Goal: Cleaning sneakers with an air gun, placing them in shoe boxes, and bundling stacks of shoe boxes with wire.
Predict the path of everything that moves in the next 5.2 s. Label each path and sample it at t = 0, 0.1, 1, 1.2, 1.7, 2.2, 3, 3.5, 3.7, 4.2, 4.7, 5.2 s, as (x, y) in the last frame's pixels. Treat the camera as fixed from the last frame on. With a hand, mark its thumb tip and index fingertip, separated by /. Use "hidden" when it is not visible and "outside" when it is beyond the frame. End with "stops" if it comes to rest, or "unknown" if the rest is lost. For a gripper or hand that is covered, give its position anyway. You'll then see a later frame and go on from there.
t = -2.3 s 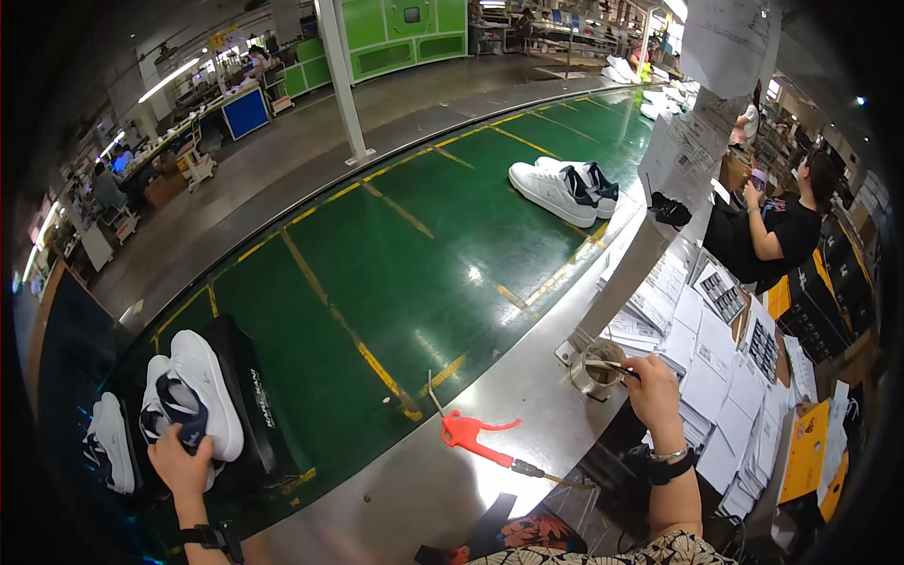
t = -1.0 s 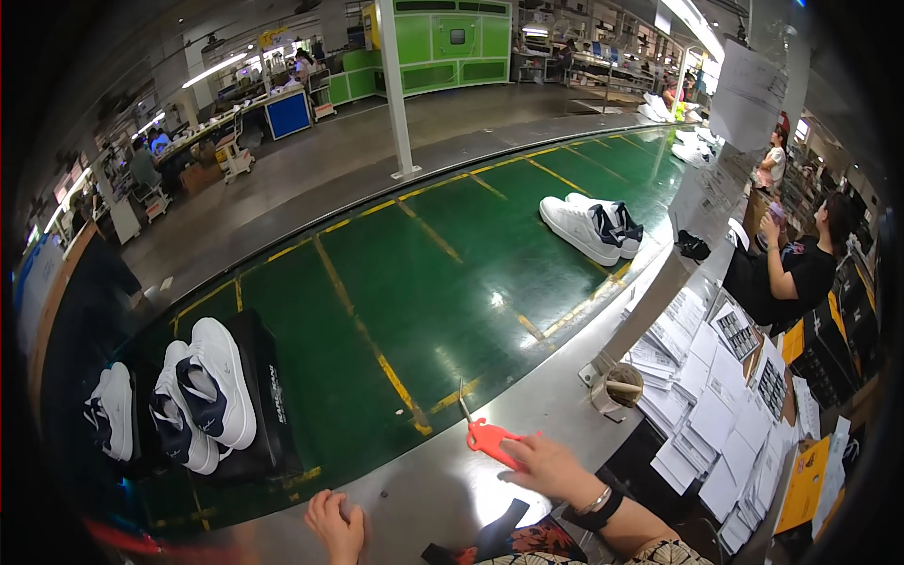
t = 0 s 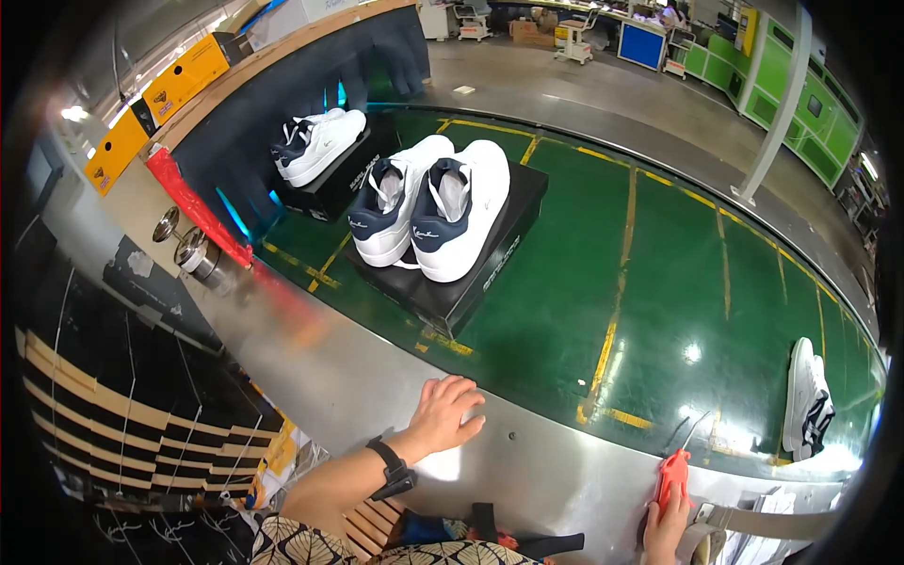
red air gun: (674, 477) (673, 477) (679, 484) (683, 479) (685, 463) hidden hidden hidden hidden hidden hidden hidden
chair with wooden slat seat and black backrest: (367, 525) (367, 525) (367, 525) (367, 525) (367, 525) outside (385, 557) stops
left hand: (479, 419)/(476, 401) (480, 419)/(478, 397) (502, 423)/(500, 398) (501, 421)/(499, 397) (512, 433)/(506, 422) outside outside outside outside outside outside outside
right hand: (657, 506)/(676, 478) (656, 501)/(677, 479) (659, 508)/(678, 490) (665, 506)/(682, 487) (676, 498)/(691, 478) (596, 473)/(604, 444) (459, 480)/(461, 453) outside/(243, 552) outside outside outside outside

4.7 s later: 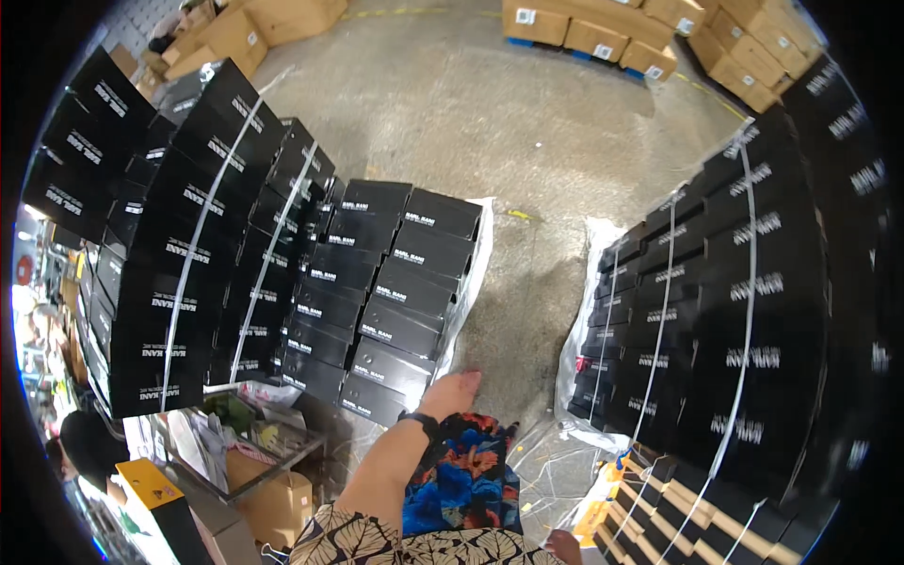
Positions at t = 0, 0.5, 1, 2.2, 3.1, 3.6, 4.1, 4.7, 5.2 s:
stack of black shoe boxes: (381, 297) (381, 297) (381, 297) (441, 261) (524, 351) (533, 456) outside hidden hidden
white plastic strap: hidden hidden hidden (450, 166) (465, 471) (444, 562) hidden hidden hidden
left hand: (481, 391)/(476, 388) (477, 354)/(464, 351) (476, 345)/(461, 345) (406, 184)/(401, 214) (528, 308)/(477, 334) outside unknown
right hand: (557, 539)/(557, 534) (576, 496)/(575, 494) (579, 485)/(576, 490) (554, 488)/(554, 484) (485, 541)/(495, 501) outside/(421, 541) outside outside outside

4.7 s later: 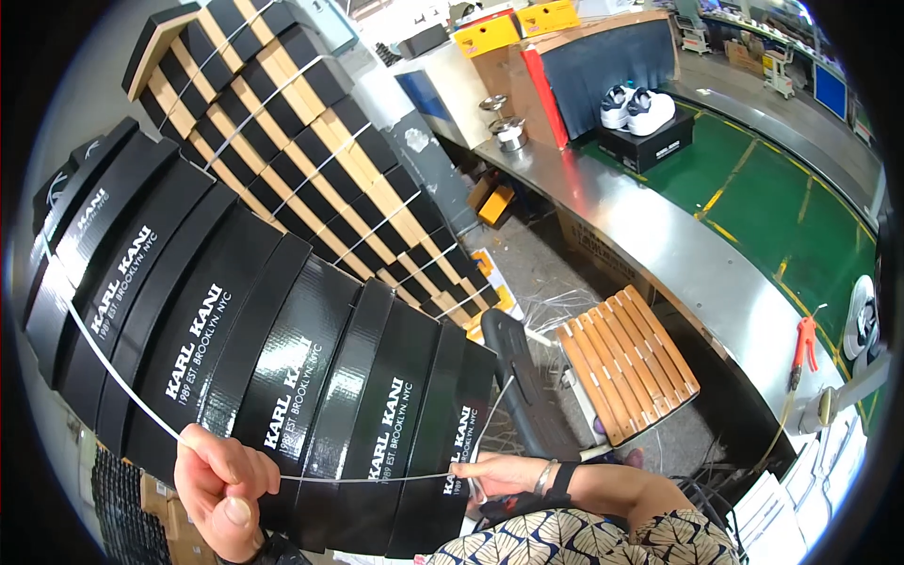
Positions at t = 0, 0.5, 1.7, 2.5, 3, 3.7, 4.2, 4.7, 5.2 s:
stack of black shoe boxes: (268, 360) (444, 162) (618, 93) (627, 89) (624, 98) (630, 95) (621, 105) (621, 77) (621, 77)
white plastic strap: (290, 477) (484, 427) (600, 249) (602, 187) (614, 186) (599, 188) (610, 175) (675, 131) (339, 202)
left hand: (236, 497)/(219, 459) (730, 512)/(697, 438) (708, 258)/(697, 253) (655, 173)/(650, 169) (656, 175)/(653, 170) (653, 170)/(649, 161) (654, 166)/(650, 159) (684, 163)/(675, 169) (327, 271)/(345, 274)
right hand: (453, 467)/(447, 473) (554, 381)/(543, 390) (679, 291)/(681, 277) (662, 273)/(657, 279) (669, 302)/(670, 308) (656, 282)/(662, 278) (679, 317)/(680, 318) (720, 328)/(725, 313) (645, 25)/outside

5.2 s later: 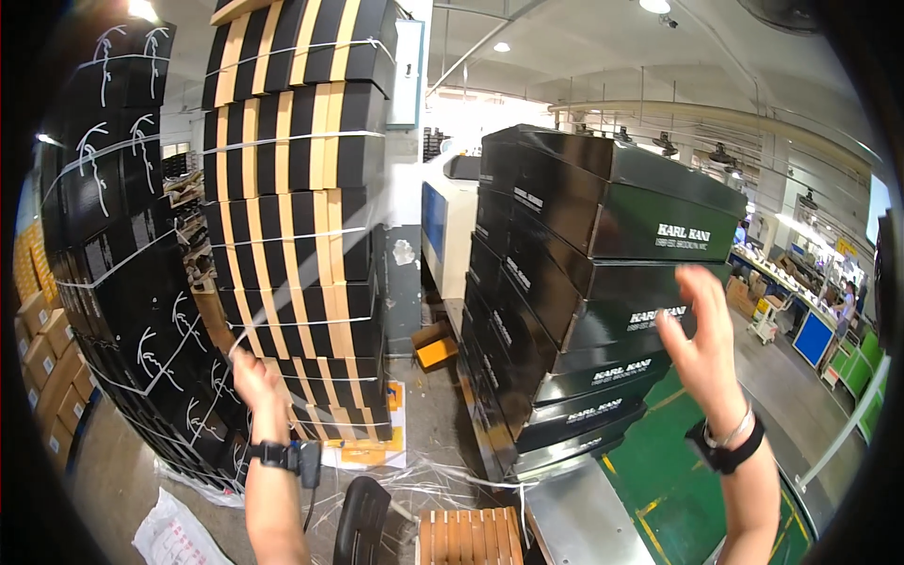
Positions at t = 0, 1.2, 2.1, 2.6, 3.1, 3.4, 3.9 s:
chair with wooden slat seat and black backrest: (438, 537) (448, 534) (541, 544) stops
white plastic strap: (275, 304) (498, 508) stops
black shoe box: (636, 205) (838, 317) (668, 473) (695, 469) stops
barcode label sticker: hidden hidden (702, 551) (708, 556) (742, 491) (733, 489) (728, 485)
left hand: (235, 348)/(249, 363) (378, 505)/(364, 477) (729, 452)/(732, 434) (739, 453)/(753, 445) (739, 479)/(738, 469) (728, 484)/(722, 477) (720, 483)/(720, 470)

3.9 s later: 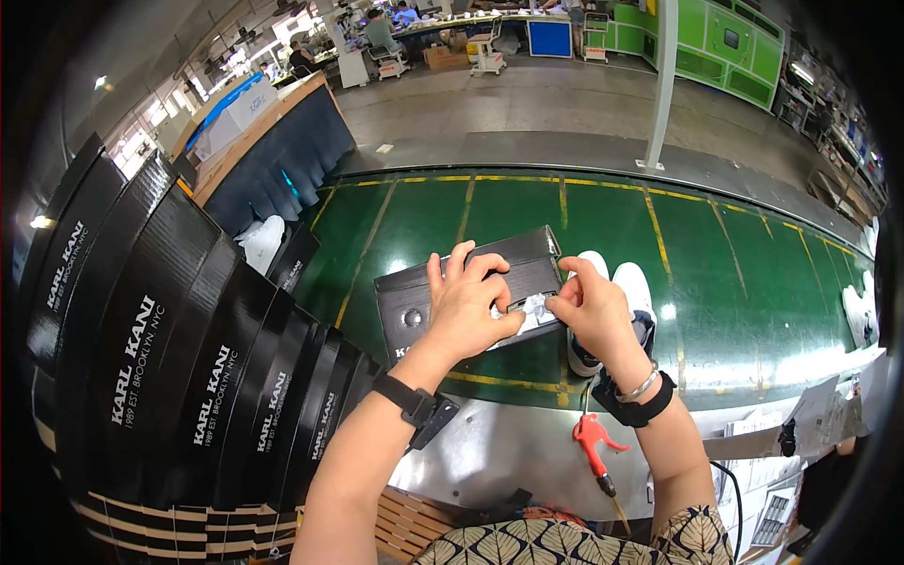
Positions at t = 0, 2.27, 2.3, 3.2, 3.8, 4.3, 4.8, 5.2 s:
pair of white and navy sneakers: (612, 311) (590, 311) (590, 310) (437, 258) (415, 299) stops
white plastic strap: (377, 489) (377, 489) (377, 489) (377, 489) (377, 489) (377, 489) (377, 489) (397, 458)
black shoe box: (469, 299) (462, 272) (462, 270) (437, 338) stops
left hand: (513, 322)/(496, 308) (465, 348)/(473, 318) (472, 350)/(480, 321) (437, 485)/(429, 469) (436, 527)/(431, 518) (428, 540)/(424, 536) (404, 471)/(384, 467) (394, 467)/(407, 467)
right hand: (553, 302)/(564, 263) (594, 375)/(597, 349) (592, 373)/(591, 350) (466, 292)/(456, 272) (507, 377)/(490, 357) (452, 470)/(440, 460) (401, 495)/(396, 478) (361, 463)/(365, 462)

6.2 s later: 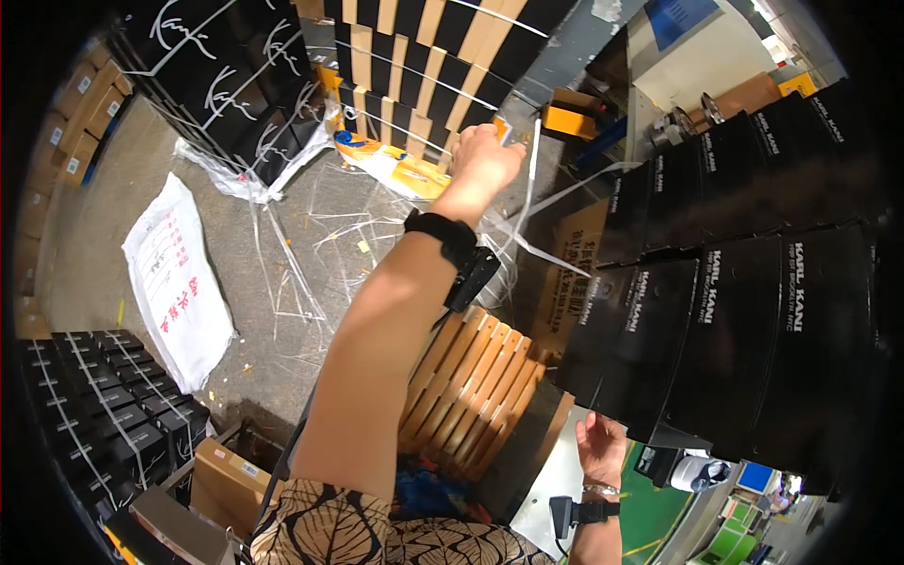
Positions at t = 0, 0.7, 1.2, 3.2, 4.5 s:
chair with wooden slat seat and black backrest: (452, 388) (448, 372) (463, 358) (482, 348) (482, 348)
white plastic strap: (525, 226) (549, 307) (549, 307) hidden hidden
left hand: (514, 141)/(494, 133) (380, 370)/(367, 333) (387, 349)/(368, 319) unknown
right hand: (605, 416)/(605, 414) (551, 444)/(556, 436) (555, 465)/(555, 461) (517, 507)/(515, 502) (553, 548)/(554, 544)

